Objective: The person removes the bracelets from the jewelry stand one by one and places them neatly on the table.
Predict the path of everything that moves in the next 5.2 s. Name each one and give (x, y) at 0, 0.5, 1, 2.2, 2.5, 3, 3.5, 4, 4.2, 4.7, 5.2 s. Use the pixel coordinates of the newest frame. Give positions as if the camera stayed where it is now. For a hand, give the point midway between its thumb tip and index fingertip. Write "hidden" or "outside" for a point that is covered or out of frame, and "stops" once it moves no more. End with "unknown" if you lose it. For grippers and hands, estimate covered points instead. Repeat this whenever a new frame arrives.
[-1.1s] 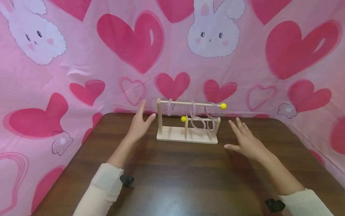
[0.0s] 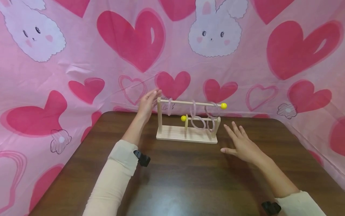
left hand: (156, 90) (161, 96) stops
right hand: (224, 138) (223, 138) (226, 127) (219, 113) (219, 113) (219, 114) (218, 114) (218, 114) (218, 113) (221, 113) (224, 112)

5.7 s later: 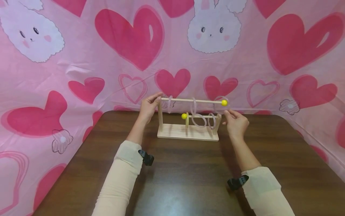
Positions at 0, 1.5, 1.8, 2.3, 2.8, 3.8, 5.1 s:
thin translucent purple bangle: (221, 105) (220, 112) (217, 115) (207, 119) (198, 125) (186, 136) (171, 156)
right hand: (228, 109) (226, 119) (222, 120) (214, 125) (205, 129) (194, 139) (178, 159)

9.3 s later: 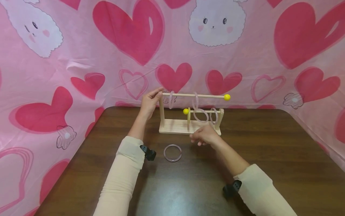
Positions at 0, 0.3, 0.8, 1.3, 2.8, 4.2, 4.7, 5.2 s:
pale pink bangle: (196, 101) (196, 101) (196, 101) (196, 101) (195, 101) (206, 99) (209, 98) (212, 99)
right hand: (191, 138) (195, 127) (199, 112) (198, 105) (200, 104) (210, 101) (213, 102) (216, 102)

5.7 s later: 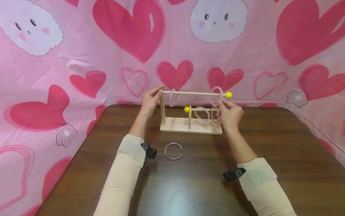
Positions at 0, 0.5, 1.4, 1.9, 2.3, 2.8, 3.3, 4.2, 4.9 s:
pale pink bangle: (216, 96) (220, 96) (226, 96) (229, 97) (229, 99) (226, 103) (221, 106) (207, 118) (202, 125)
right hand: (221, 100) (224, 99) (231, 99) (233, 100) (234, 102) (232, 106) (228, 109) (215, 121) (209, 128)

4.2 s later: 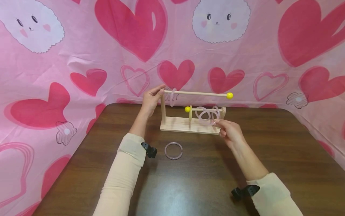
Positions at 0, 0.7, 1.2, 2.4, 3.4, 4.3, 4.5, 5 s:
pale pink bangle: (208, 118) (203, 125) (198, 133) (196, 146) (196, 150) stops
right hand: (216, 121) (209, 128) (205, 134) (202, 146) (205, 152) (206, 152) (206, 152) (206, 149)

